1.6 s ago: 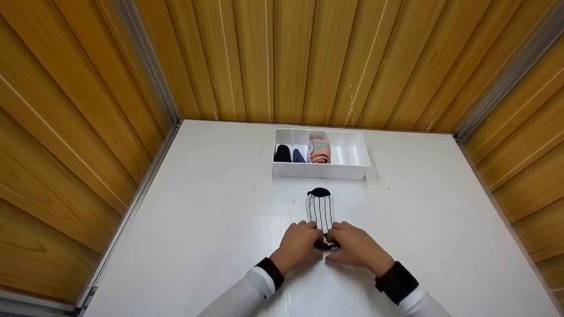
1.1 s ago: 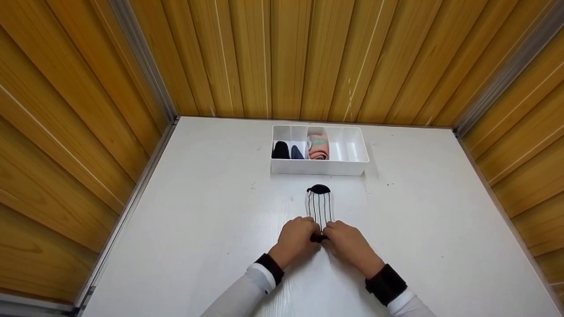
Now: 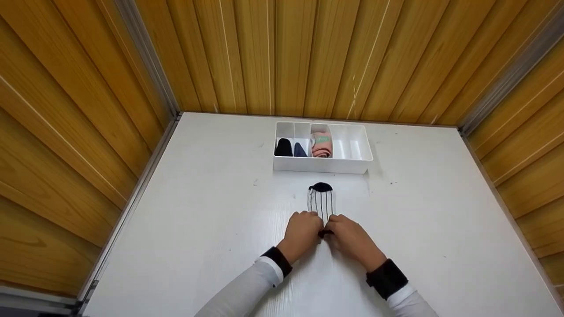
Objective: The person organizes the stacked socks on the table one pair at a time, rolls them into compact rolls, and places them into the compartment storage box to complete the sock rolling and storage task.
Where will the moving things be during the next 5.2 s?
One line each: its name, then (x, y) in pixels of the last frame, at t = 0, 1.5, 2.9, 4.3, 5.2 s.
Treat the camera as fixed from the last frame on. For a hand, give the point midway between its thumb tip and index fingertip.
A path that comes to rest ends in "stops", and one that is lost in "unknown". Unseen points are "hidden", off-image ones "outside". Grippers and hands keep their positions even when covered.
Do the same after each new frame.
left hand: (322, 239) (323, 231) (324, 230) (322, 226) (322, 225)
right hand: (329, 239) (330, 234) (331, 232) (333, 228) (331, 226)

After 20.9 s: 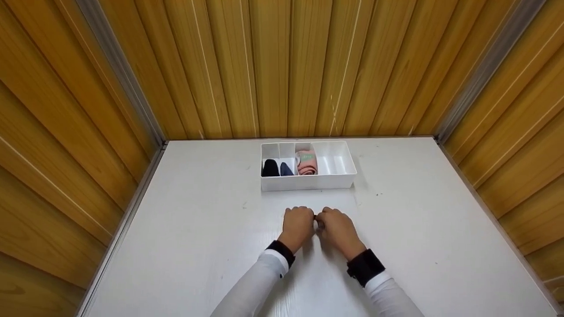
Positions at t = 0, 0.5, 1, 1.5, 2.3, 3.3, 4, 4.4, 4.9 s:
white socks with black stripes: (316, 223) (316, 223) (314, 221) (312, 220) (311, 219) (308, 217) stops
left hand: (315, 225) (315, 225) (316, 225) (315, 222) (313, 221) (312, 217) (280, 179) stops
right hand: (325, 228) (323, 227) (323, 227) (319, 225) stops

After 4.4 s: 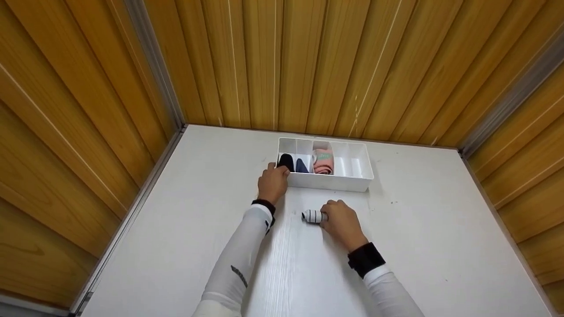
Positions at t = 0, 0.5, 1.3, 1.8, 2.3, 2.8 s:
white socks with black stripes: (315, 217) (315, 216) (347, 170) (343, 160) (340, 162) (338, 166)
right hand: (327, 222) (328, 223) (354, 181) (350, 169) (348, 170) (345, 174)

